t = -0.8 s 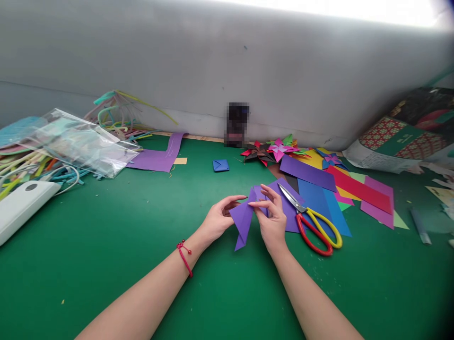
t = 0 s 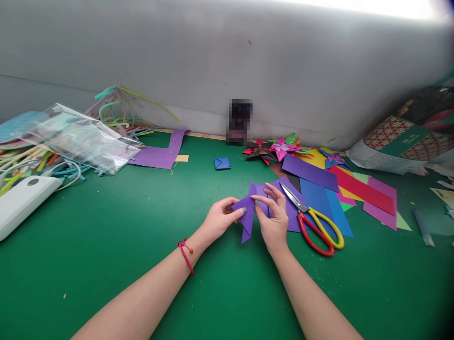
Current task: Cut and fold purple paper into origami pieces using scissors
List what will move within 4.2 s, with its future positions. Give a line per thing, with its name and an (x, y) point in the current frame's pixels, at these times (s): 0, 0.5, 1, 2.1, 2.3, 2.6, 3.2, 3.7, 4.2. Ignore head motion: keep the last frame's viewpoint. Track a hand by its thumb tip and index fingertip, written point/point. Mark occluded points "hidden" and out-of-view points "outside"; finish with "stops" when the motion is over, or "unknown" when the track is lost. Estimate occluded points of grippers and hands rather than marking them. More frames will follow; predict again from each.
folded purple paper: (248, 210) (238, 203) (238, 207) (239, 202) (239, 202) (239, 202) (243, 201) stops
left hand: (246, 210)/(246, 208) (236, 199)/(234, 197) (237, 205)/(239, 192) (238, 202)/(243, 200) (239, 203)/(243, 200) (239, 205)/(241, 202) (248, 214)/(246, 207) (246, 209)/(246, 209) (245, 208)/(244, 211)
right hand: (258, 204)/(254, 199) (247, 213)/(241, 206) (243, 218)/(238, 213) (247, 207)/(250, 212) (246, 207)/(250, 202) (247, 206)/(250, 213) (252, 203)/(254, 213) (252, 203)/(258, 215) (252, 203)/(259, 216)

